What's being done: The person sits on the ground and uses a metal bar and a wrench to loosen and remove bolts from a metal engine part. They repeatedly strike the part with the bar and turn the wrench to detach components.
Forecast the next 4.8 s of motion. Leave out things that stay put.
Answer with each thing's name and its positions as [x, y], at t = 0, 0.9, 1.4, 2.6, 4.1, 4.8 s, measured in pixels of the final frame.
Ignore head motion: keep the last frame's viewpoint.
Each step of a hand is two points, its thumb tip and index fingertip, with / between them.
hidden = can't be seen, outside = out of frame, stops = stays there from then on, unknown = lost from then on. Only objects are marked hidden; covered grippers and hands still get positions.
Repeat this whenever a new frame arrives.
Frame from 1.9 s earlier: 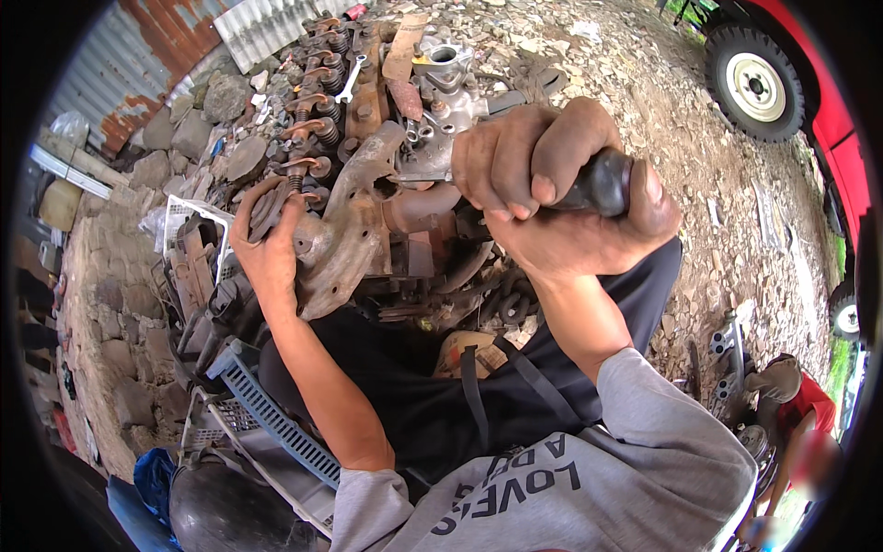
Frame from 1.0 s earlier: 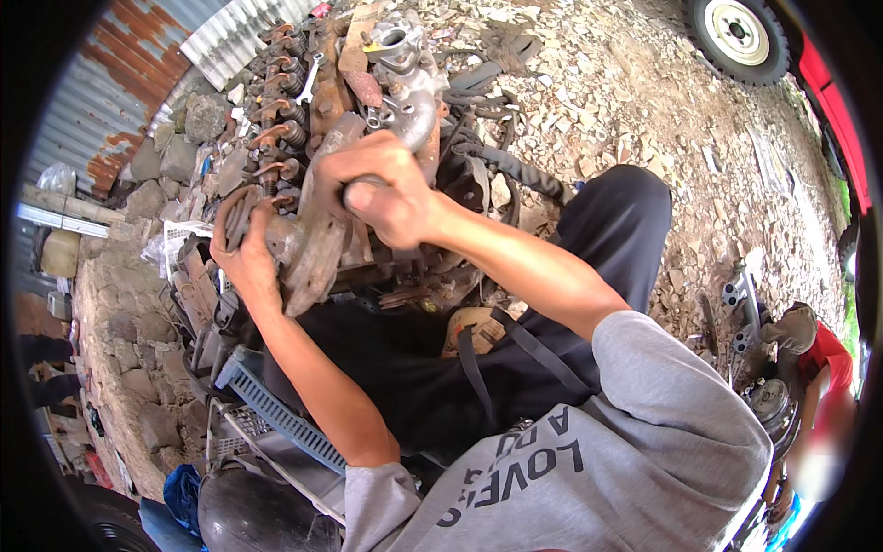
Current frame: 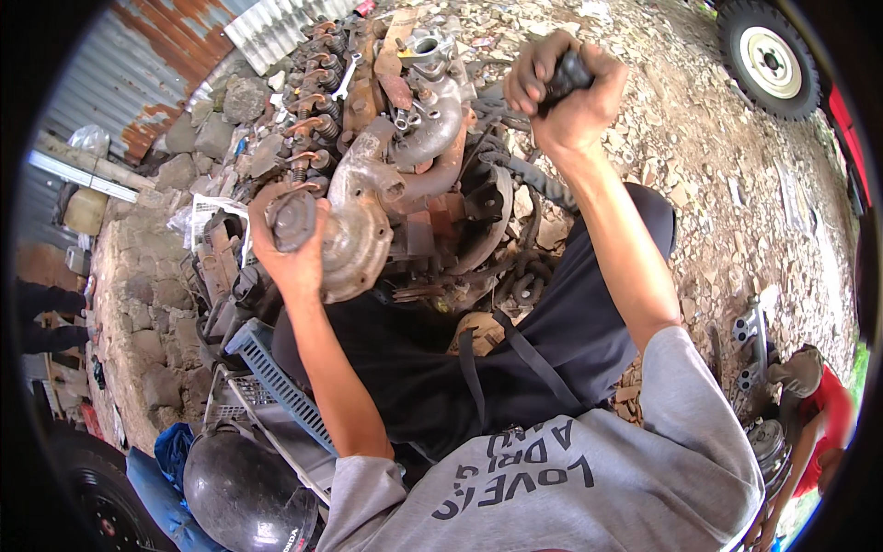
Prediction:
rusty metal water pump housing: [345, 221] [318, 193] [317, 208] [333, 232] [337, 229] [352, 216]
black-handled screwdriver: [555, 83] [542, 121] [481, 149] [427, 184] [446, 171] [442, 188]
left hand: [323, 202]/[283, 189] [324, 234]/[319, 212] [334, 235]/[316, 213] [311, 195]/[262, 183] [327, 203]/[268, 179] [331, 197]/[273, 176]
right hand: [593, 43]/[547, 75] [556, 89]/[532, 119] [475, 125]/[483, 155] [389, 213]/[386, 165] [519, 94]/[486, 147] [422, 201]/[436, 210]

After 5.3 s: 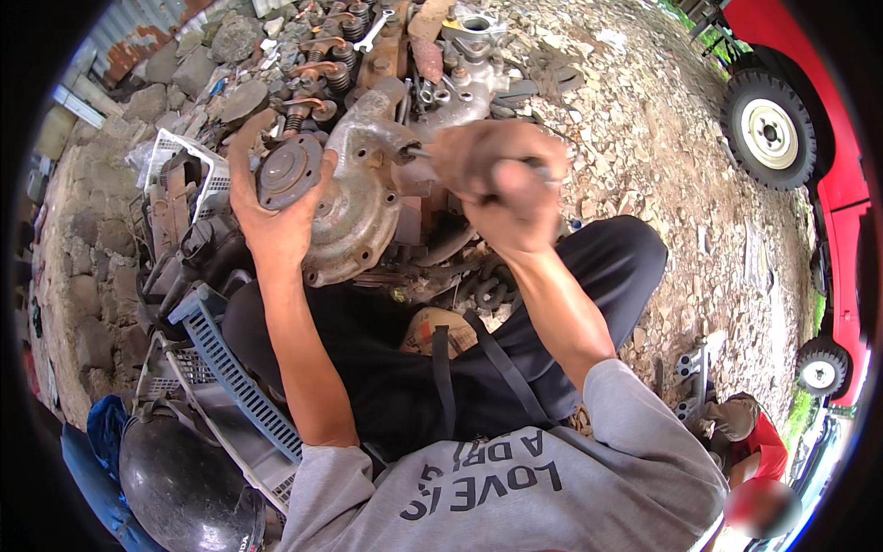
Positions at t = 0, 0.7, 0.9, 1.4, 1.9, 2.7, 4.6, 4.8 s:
rusty metal water pump housing: [348, 188] [349, 186] [347, 184] [347, 184] [340, 178] [334, 175] [334, 183] [338, 181]
black-handled screwdriver: [497, 170] [486, 220] [539, 260] [491, 214] [509, 195] [459, 147] [454, 198] [473, 202]
left hand: [333, 155]/[273, 117] [343, 160]/[284, 114] [335, 155]/[274, 111] [338, 150]/[285, 107] [329, 137]/[285, 101] [323, 131]/[285, 98] [335, 142]/[286, 99] [337, 142]/[291, 97]
right hand: [495, 173]/[479, 185] [462, 238]/[459, 231] [572, 341]/[525, 283] [463, 223]/[466, 219] [497, 199]/[480, 195] [459, 111]/[459, 156] [408, 196]/[424, 202] [427, 202]/[437, 205]

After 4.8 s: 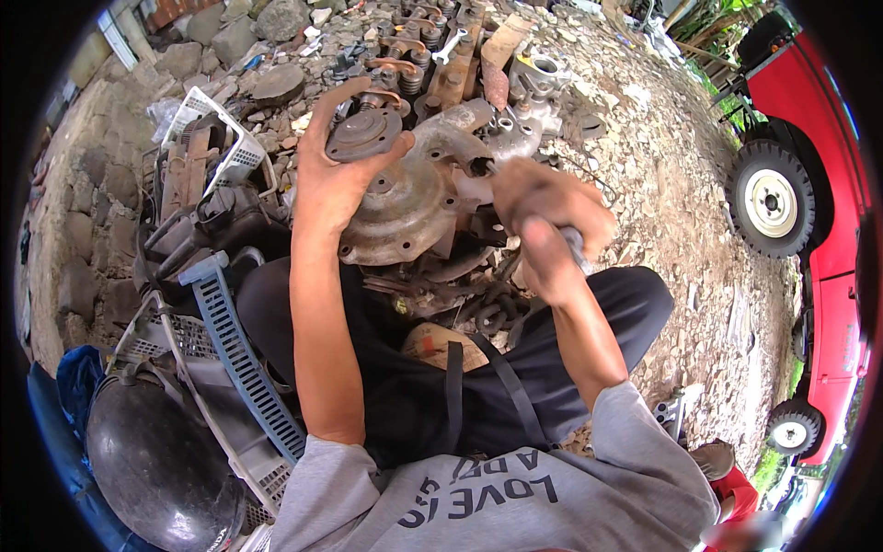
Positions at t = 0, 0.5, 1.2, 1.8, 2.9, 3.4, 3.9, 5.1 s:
black-handled screwdriver: [552, 228] [536, 213] [520, 205] [536, 209] [532, 212] [533, 214] [588, 175] [628, 186]
left hand: [414, 144]/[375, 88] [413, 143]/[373, 89] [407, 135]/[373, 86] [417, 145]/[384, 90] [380, 134]/[348, 91] [386, 142]/[353, 94] [387, 133]/[352, 92] [405, 138]/[361, 91]
right hand: [515, 219]/[517, 224] [514, 205]/[510, 214] [499, 198]/[489, 208] [543, 210]/[528, 214] [484, 209]/[482, 183] [492, 218]/[489, 193] [561, 179]/[564, 165] [754, 198]/[699, 227]

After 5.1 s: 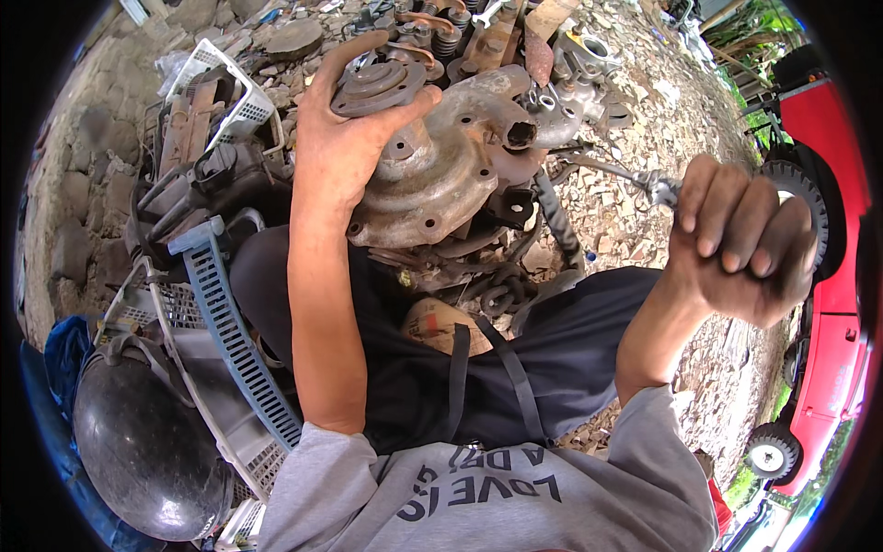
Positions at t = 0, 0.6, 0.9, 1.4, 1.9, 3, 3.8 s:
black-handled screwdriver: [697, 204] [598, 178] [599, 189] [619, 197] [616, 231] [615, 232] [568, 198]
left hand: [440, 101]/[392, 43] [443, 103]/[397, 45] [447, 105]/[398, 43] [452, 107]/[405, 44] [448, 109]/[407, 44] [447, 113]/[410, 46] [432, 100]/[395, 44]
right hand: [817, 255]/[761, 268] [617, 198]/[602, 216] [612, 196]/[591, 226] [622, 167]/[601, 212] [609, 219]/[584, 225] [617, 206]/[584, 220] [539, 185]/[547, 206]

